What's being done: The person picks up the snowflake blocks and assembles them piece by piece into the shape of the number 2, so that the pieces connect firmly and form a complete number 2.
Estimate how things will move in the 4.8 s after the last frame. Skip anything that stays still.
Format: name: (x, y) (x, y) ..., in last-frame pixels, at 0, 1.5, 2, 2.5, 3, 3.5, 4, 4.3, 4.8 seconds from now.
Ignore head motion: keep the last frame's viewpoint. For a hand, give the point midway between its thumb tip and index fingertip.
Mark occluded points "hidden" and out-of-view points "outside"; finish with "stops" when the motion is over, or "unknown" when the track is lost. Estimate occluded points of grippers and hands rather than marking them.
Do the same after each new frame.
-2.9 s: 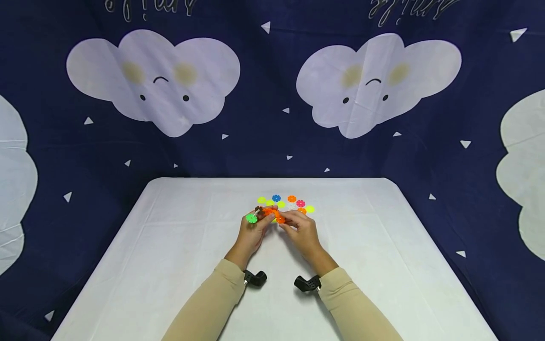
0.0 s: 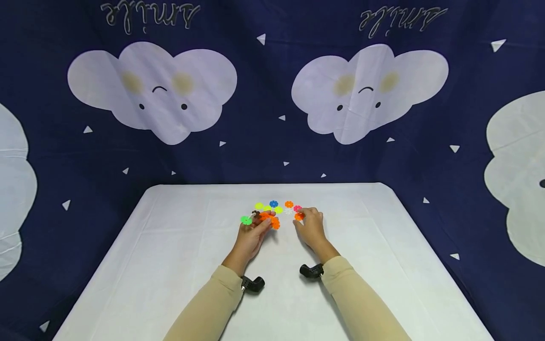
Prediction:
orange snowflake block: (299, 217) (285, 224) stops
right hand: (296, 216) (287, 226) stops

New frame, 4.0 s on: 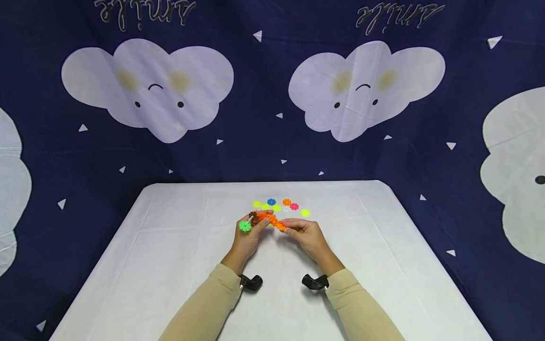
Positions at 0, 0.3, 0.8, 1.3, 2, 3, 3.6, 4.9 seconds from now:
right hand: (283, 228) (283, 227) (284, 225) (283, 228) (283, 227) (283, 225) (295, 217) (309, 213)

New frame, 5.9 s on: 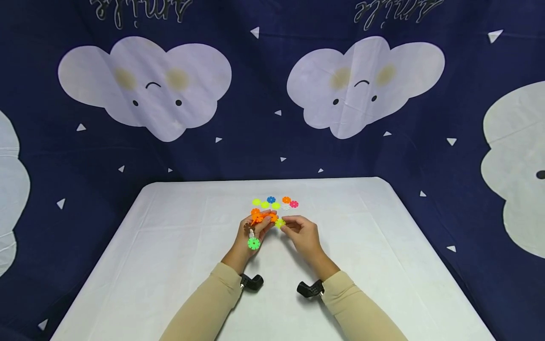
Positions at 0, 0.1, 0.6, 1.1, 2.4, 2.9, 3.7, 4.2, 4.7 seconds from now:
multicolored snowflake block assembly: (257, 217) (257, 217) (257, 217) (257, 215) (250, 210) stops
orange snowflake block: (273, 217) (273, 217) (273, 218) (274, 219) (265, 213) stops
yellow snowflake block: (280, 224) (279, 223) (278, 224) (277, 226) (268, 217) stops
left hand: (271, 213) (270, 213) (271, 213) (271, 214) (262, 207) stops
right hand: (282, 224) (282, 224) (280, 226) (280, 228) (283, 222) (271, 220) (275, 223) stops

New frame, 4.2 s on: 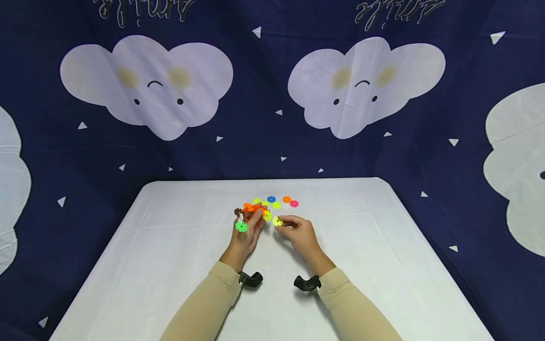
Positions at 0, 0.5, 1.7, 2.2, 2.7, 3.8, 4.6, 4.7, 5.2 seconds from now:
yellow snowflake block: (276, 206) (276, 206) (276, 206) (276, 206) (276, 206) (276, 206) (280, 212) (281, 214) (279, 224)
right hand: (277, 223) (275, 223) (278, 223) (277, 224) (276, 224) (277, 212) (277, 211) (278, 214) (279, 224)

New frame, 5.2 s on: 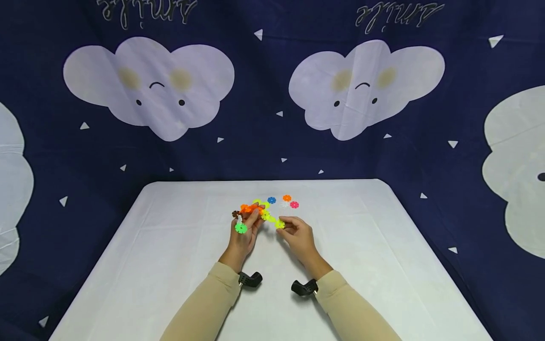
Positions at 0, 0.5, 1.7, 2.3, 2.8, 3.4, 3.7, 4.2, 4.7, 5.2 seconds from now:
right hand: (279, 224) (279, 230) (276, 231) (276, 232) (275, 232) (276, 233) (275, 230) (270, 224) (259, 221) (271, 226)

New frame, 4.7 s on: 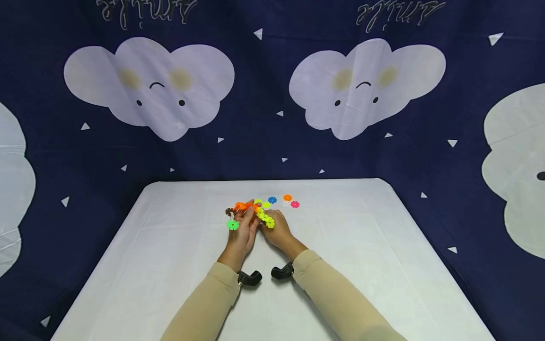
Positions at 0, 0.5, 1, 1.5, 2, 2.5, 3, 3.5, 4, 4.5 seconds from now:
right hand: (259, 221) (271, 226) (280, 227) (278, 228) (278, 227) (279, 229) (281, 228) (281, 228) (287, 218) (295, 205)

